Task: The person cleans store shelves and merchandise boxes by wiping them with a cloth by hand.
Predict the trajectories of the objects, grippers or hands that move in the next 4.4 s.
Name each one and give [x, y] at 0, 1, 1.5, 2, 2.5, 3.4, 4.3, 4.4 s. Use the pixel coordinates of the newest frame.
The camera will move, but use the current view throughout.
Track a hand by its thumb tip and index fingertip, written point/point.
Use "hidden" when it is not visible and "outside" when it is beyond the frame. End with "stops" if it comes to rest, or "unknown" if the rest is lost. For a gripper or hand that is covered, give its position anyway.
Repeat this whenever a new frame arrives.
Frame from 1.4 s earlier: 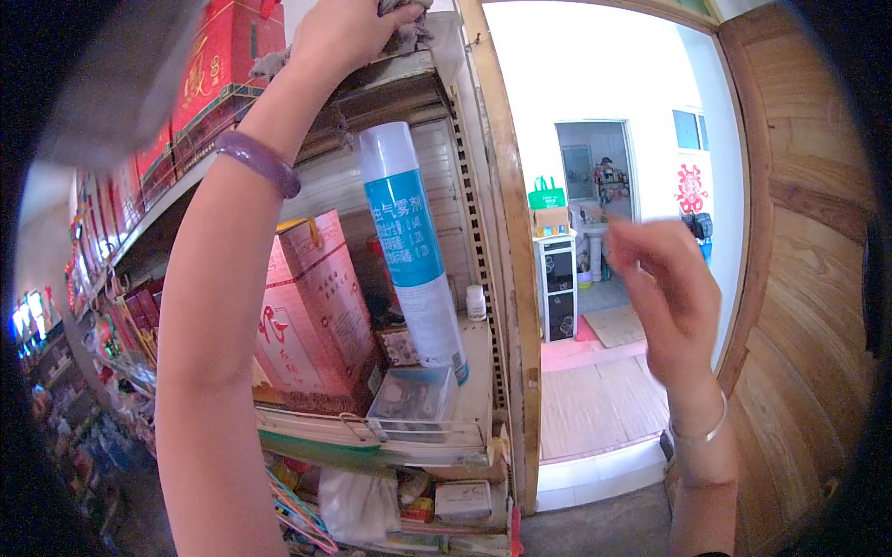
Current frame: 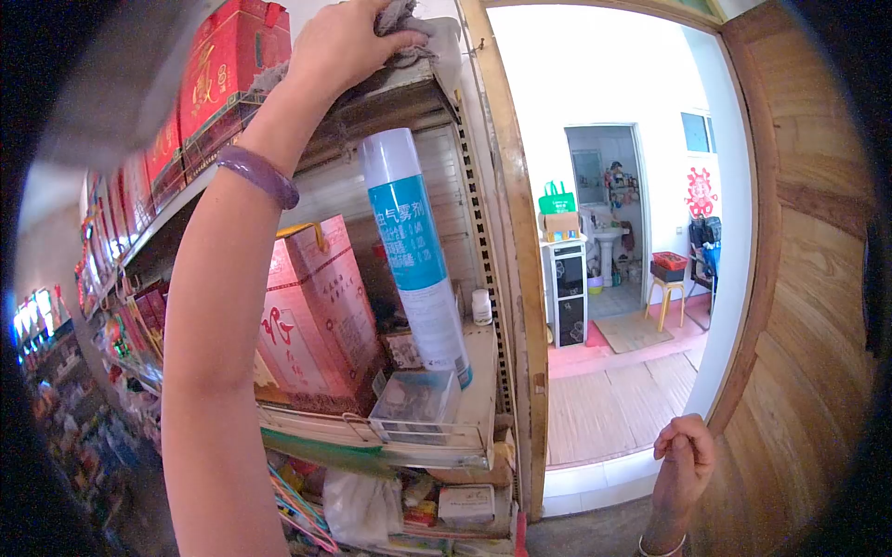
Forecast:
gray cleaning cloth: [397, 31] [342, 66] [343, 73] [327, 76] [311, 109] [312, 113] [312, 113] [315, 107]
left hand: [419, 27]/[387, 17] [367, 29]/[343, 27] [364, 36]/[346, 22] [310, 4]/[311, 12] [343, 67]/[314, 36] [345, 49]/[318, 41] [340, 48]/[319, 45] [337, 45]/[312, 46]
right hand: [678, 436]/[671, 427] [436, 45]/[430, 14] [415, 55]/[408, 24] stops

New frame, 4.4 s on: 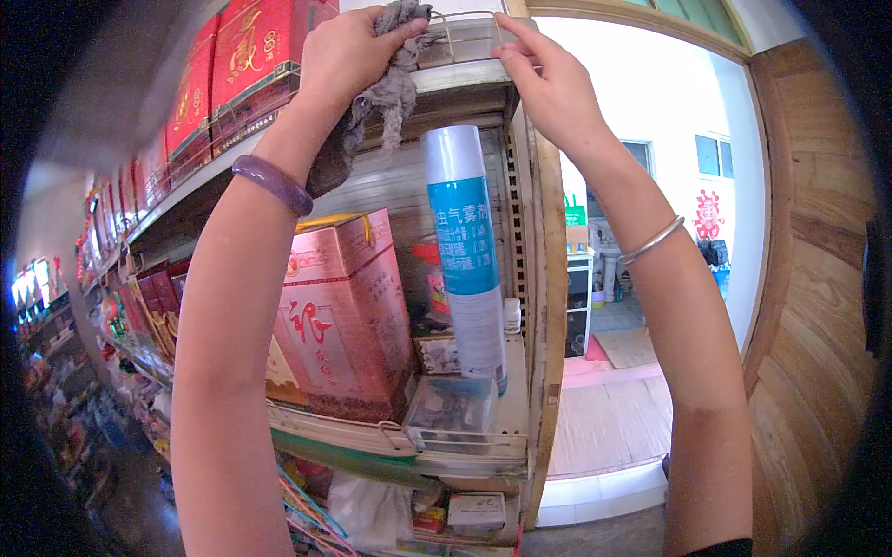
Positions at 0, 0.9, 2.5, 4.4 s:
gray cleaning cloth: [381, 89] [391, 105] [375, 154] outside
left hand: [417, 28]/[383, 24] [401, 38]/[377, 24] [389, 63]/[375, 58] [200, 554]/[184, 541]
right hand: [507, 52]/[500, 21] [504, 52]/[499, 19] [507, 56]/[499, 23] [474, 235]/[467, 167]

